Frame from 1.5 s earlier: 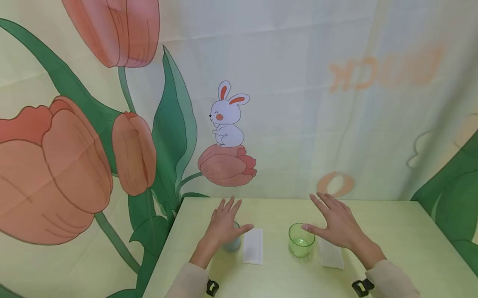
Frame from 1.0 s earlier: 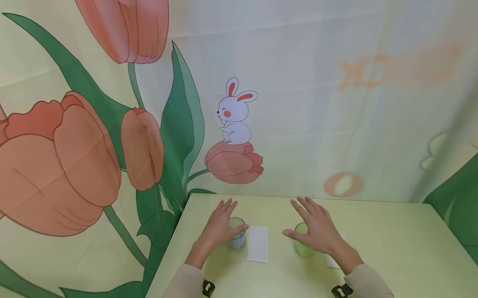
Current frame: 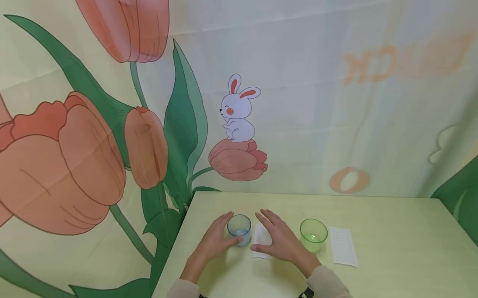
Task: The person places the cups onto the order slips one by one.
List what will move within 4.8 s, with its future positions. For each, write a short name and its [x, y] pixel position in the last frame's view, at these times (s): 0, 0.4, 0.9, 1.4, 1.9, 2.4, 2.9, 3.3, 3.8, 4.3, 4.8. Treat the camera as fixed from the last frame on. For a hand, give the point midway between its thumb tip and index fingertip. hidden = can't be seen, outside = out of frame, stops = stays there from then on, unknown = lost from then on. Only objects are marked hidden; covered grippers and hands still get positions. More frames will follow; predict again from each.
blue translucent cup: [240, 230] [240, 230] [242, 231] [241, 230] [241, 230] [241, 230] [241, 230] [243, 226] [258, 228] [262, 231] [263, 231]
left hand: [238, 219] [242, 218] [243, 217] [242, 218] [242, 218] [242, 218] [242, 217] [244, 214] [259, 216] [262, 219] [262, 219]
right hand: [253, 223] [260, 227] [267, 232] stops

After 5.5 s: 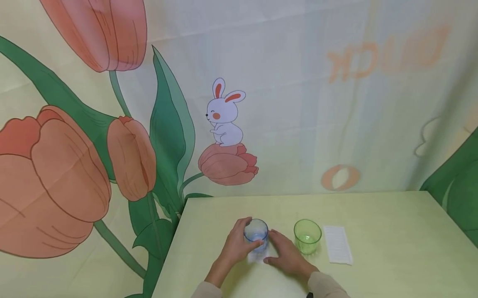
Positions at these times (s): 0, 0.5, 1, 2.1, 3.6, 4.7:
left hand: [256, 222] [256, 221] [255, 209] [266, 207] [303, 222] [305, 224]
right hand: [263, 237] [266, 232] [267, 224] [315, 209] [336, 234] [334, 235]

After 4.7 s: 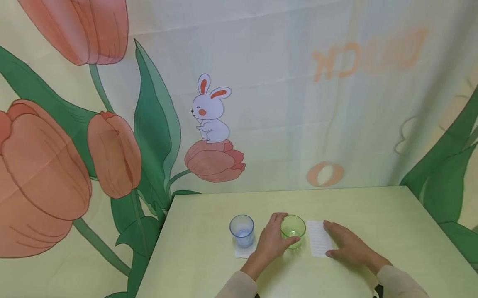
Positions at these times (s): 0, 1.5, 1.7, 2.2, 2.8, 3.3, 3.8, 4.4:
green translucent cup: [293, 231] [293, 231] [293, 231] [293, 231] [302, 229] [314, 227] [319, 229] [322, 231]
left hand: [290, 219] [289, 219] [289, 219] [290, 219] [298, 216] [310, 215] [314, 217] [316, 218]

